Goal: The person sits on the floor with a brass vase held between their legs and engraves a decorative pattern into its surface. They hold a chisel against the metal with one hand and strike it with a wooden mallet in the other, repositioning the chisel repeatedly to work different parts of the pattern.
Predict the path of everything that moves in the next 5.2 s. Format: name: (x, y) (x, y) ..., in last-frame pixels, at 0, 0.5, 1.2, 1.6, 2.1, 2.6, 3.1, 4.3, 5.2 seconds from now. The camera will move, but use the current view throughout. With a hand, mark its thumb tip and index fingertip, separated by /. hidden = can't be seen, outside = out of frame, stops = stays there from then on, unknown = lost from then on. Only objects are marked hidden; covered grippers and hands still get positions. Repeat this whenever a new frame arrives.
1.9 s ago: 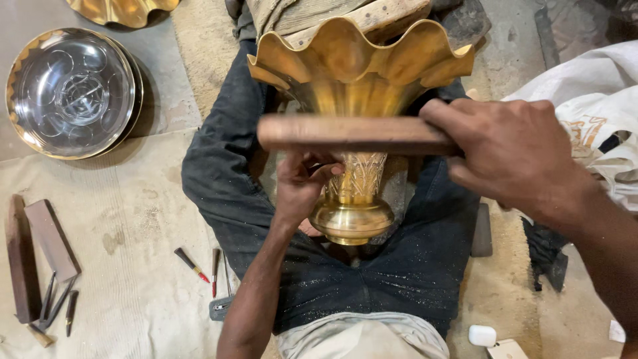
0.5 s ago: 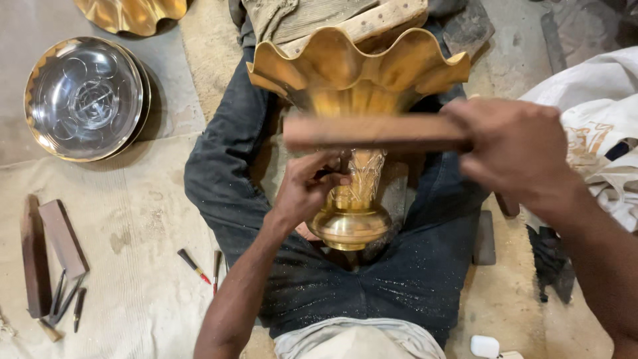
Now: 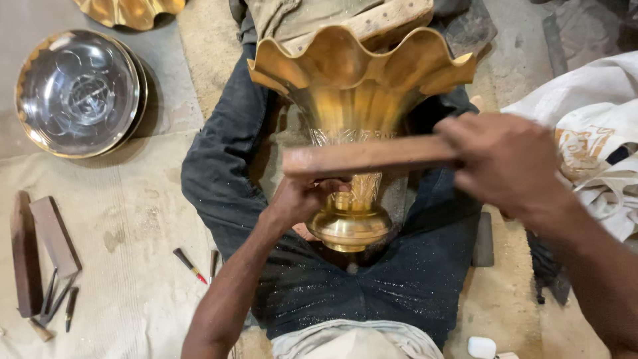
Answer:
wooden bar mallet: (384, 155) (378, 159) (479, 88) (391, 160) (389, 166) (427, 229) (436, 245) (419, 133) (420, 67)
small dark steel chisel: hidden hidden (341, 178) (331, 184) (322, 187) (256, 51) (271, 35) (350, 153) (350, 154)
left hand: (344, 184)/(352, 166) (343, 186)/(349, 173) (344, 193)/(354, 172) (338, 192)/(352, 175) (338, 189)/(343, 179) (283, 73)/(261, 29) (289, 59)/(282, 20) (355, 167)/(358, 137) (352, 168)/(352, 147)
right hand: (453, 157)/(450, 142) (451, 160)/(455, 149) (433, 161)/(443, 149) (464, 172)/(457, 153) (467, 185)/(457, 157) (380, 278)/(396, 241) (376, 288)/(375, 257) (464, 158)/(466, 130) (455, 134)/(447, 116)

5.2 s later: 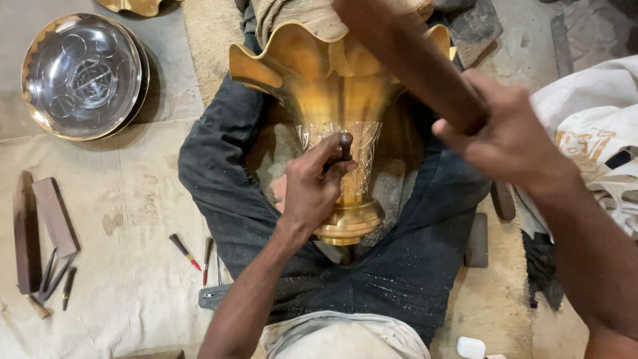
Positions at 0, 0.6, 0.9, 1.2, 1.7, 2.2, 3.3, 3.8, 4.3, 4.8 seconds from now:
wooden bar mallet: (419, 62) (383, 131) (393, 79) (378, 90) (388, 90) (372, 116) (364, 118) (360, 136) (393, 114) (404, 156)
small dark steel chisel: (345, 148) (343, 159) (338, 159) (339, 155) (336, 159) (333, 170) (320, 180) (323, 180) (326, 181) (273, 172)
left hand: (346, 162)/(347, 140) (349, 166)/(345, 144) (343, 168)/(342, 146) (346, 168)/(340, 145) (343, 169)/(336, 145) (341, 179)/(335, 161) (326, 189)/(321, 173) (332, 189)/(329, 171) (335, 190)/(330, 172) (289, 171)/(281, 159)
right hand: (450, 131)/(443, 113) (453, 135)/(449, 117) (437, 136)/(445, 110) (433, 133)/(434, 114) (433, 140)/(434, 121) (427, 153)/(428, 133) (418, 166)/(420, 158) (426, 170)/(427, 160) (420, 168)/(423, 152) (439, 201)/(446, 182)

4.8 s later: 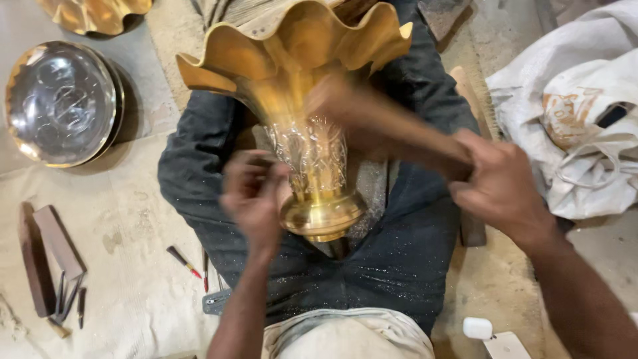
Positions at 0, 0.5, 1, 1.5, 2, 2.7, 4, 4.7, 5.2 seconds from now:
wooden bar mallet: (401, 133) (452, 12) outside (428, 6) (386, 76) (384, 85) (412, 97) (489, 82) (402, 133)
small dark steel chisel: (261, 168) (245, 182) (253, 176) (307, 122) (326, 120) (336, 114) (339, 129) (341, 138) (339, 147)
left hand: (278, 165)/(268, 153) (266, 179)/(234, 164) (273, 171)/(240, 160) (325, 140)/(320, 110) (322, 135)/(331, 103) (319, 135)/(341, 99) (327, 144)/(345, 113) (328, 150)/(348, 125) (326, 148)/(355, 132)
right hand: (445, 176)/(450, 154) (399, 54)/(421, 5) (349, 34)/(360, 9) (402, 97)/(432, 68) (413, 107)/(421, 80) (426, 119)/(429, 88) (438, 134)/(446, 123) (433, 149)/(451, 143) (437, 157)/(453, 151)

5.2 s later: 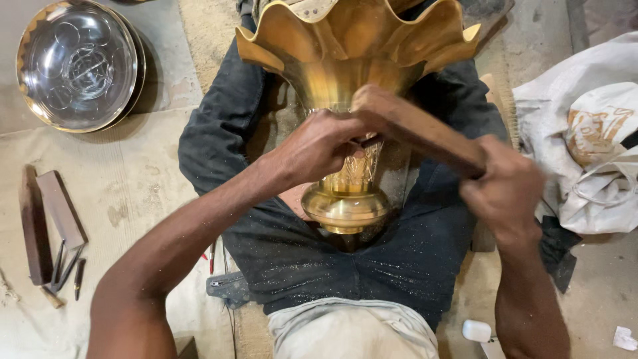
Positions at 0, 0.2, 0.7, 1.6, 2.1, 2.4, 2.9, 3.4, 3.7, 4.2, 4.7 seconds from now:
wooden bar mallet: (427, 135) (555, 130) (566, 155) (552, 98) (417, 89) (410, 105) (409, 110) (408, 118) (413, 116) (407, 128) (494, 126)
small dark steel chisel: (367, 142) (378, 142) (381, 148) (333, 122) (353, 133) (358, 135) (364, 138) (367, 140) (369, 143) (367, 149) (367, 151)
left hand: (353, 142)/(386, 129) (354, 147)/(389, 130) (354, 149)/(392, 138) (344, 137)/(342, 116) (354, 147)/(353, 121) (353, 146)/(358, 117) (349, 146)/(367, 124) (346, 149)/(371, 132) (354, 153)/(373, 135) (351, 157)/(373, 144) (352, 161)/(373, 144)
right hand: (459, 161)/(475, 157) (461, 159)/(481, 149) (468, 157)/(480, 167) (493, 161)/(511, 160) (453, 123)/(470, 118) (485, 115)/(492, 105) (495, 130)/(494, 116) (476, 131)/(492, 130) (492, 130)/(490, 120) (479, 141)/(492, 141) (463, 142)/(474, 127)

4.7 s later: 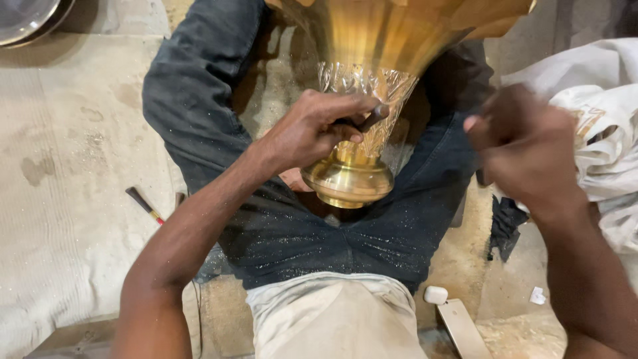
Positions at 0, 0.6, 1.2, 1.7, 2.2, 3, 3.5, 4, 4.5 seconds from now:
wooden bar mallet: (506, 108) (425, 99) (464, 92) (429, 108) (414, 123) (416, 170) (399, 162) (513, 105) (460, 76)
small dark steel chisel: (373, 119) (369, 124) (369, 126) (364, 130) (352, 135) outside outside (380, 68) (393, 76)
left hand: (353, 127)/(382, 111) (348, 130)/(377, 114) (353, 137)/(376, 117) (348, 136)/(373, 119) (344, 137)/(359, 129) outside outside (378, 94)/(398, 63) (380, 96)/(404, 69)
right hand: (476, 120)/(489, 106) (492, 122)/(495, 112) (496, 129)/(504, 129) (489, 129)/(494, 122) (483, 151)/(491, 141) outside (411, 202)/(432, 175) (467, 167)/(490, 160) (486, 119)/(500, 111)

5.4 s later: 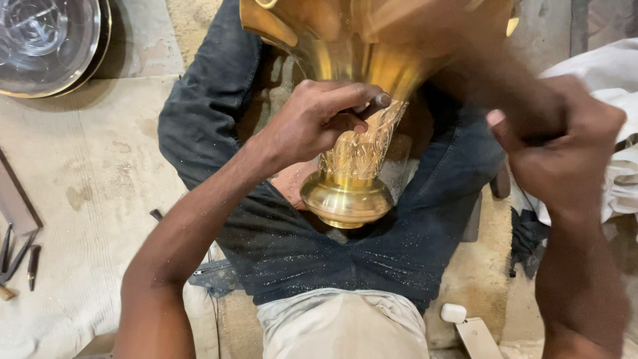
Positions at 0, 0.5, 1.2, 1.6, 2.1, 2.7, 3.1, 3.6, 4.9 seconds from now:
wooden bar mallet: (488, 75) (440, 64) (426, 83) (428, 67) (404, 79) (425, 47) (385, 96) (475, 65) (425, 54)
small dark steel chisel: (372, 108) (363, 106) (355, 106) (346, 112) (346, 113) (346, 109) (345, 114) (340, 113) (336, 116)
left hand: (364, 123)/(382, 99) (353, 117)/(370, 100) (352, 124)/(360, 103) (347, 132)/(352, 111) (348, 125)/(355, 95) (342, 132)/(348, 103) (342, 131)/(346, 103) (345, 134)/(347, 107) (338, 132)/(344, 119)
right hand: (501, 120)/(511, 109) (496, 128)/(503, 91) (487, 130)/(497, 113) (492, 123)/(490, 92) (488, 135)/(489, 100) (479, 117)/(487, 96) (473, 123)/(482, 100) (475, 127)/(482, 113) (459, 118)/(475, 89)

